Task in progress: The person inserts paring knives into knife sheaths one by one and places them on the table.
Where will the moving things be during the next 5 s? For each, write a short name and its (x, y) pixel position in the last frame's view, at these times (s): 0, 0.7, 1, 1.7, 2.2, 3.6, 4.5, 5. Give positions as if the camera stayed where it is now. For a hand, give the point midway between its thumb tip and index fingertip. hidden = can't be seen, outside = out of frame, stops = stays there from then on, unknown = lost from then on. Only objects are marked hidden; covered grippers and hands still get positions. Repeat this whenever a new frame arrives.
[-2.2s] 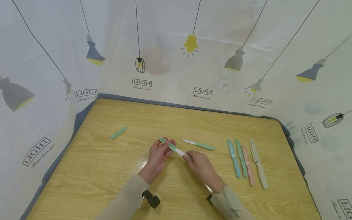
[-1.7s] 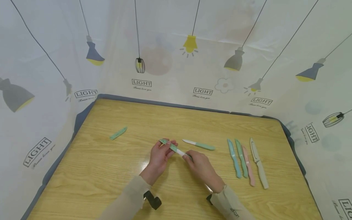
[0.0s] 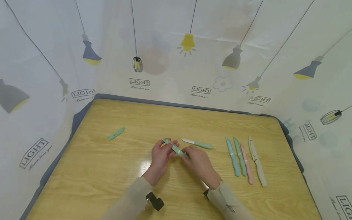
green paring knife: (183, 154) (198, 150) (210, 148) (222, 153) stops
green knife sheath: (172, 145) (191, 140) (205, 138) (219, 142) stops
green knife sheath: (116, 133) (116, 133) (116, 133) (116, 133) (116, 133) (116, 133) (122, 131) (125, 129)
left hand: (173, 139) (164, 138) (159, 137) (154, 138) (154, 138) (136, 126) (124, 131) (128, 127)
right hand: (181, 153) (196, 150) (208, 149) (219, 154) (220, 154) (219, 144) (216, 146) (215, 145)

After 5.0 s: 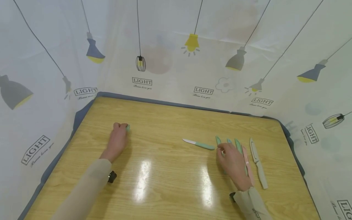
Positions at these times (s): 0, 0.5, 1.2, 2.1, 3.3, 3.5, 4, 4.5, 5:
green paring knife: (198, 144) (198, 144) (198, 144) (199, 145) (195, 151) (191, 154) (187, 159) stops
green knife sheath: (128, 128) (133, 133) (148, 140) (152, 143) (159, 140) (161, 140) (164, 138) (166, 139) (168, 141)
left hand: (130, 127) (138, 126) (151, 133) (155, 136) (162, 133) (163, 133) (166, 132) (168, 133) (169, 134)
right hand: (217, 146) (215, 146) (203, 142) (200, 145) (194, 151) (190, 154) (186, 158) stops

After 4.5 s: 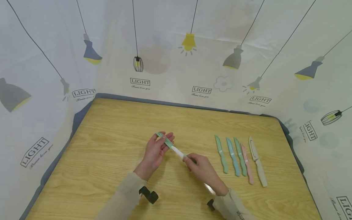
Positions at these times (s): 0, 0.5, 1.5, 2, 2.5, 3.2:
green paring knife: (185, 158) (184, 158) (183, 155) (183, 154) (184, 155) (197, 153)
green knife sheath: (164, 139) (166, 141) (170, 142) (173, 145) (172, 145) (191, 141)
left hand: (166, 133) (168, 134) (172, 136) (174, 138) (172, 138) (169, 137)
right hand: (184, 157) (183, 156) (181, 154) (181, 153) (181, 153) (196, 153)

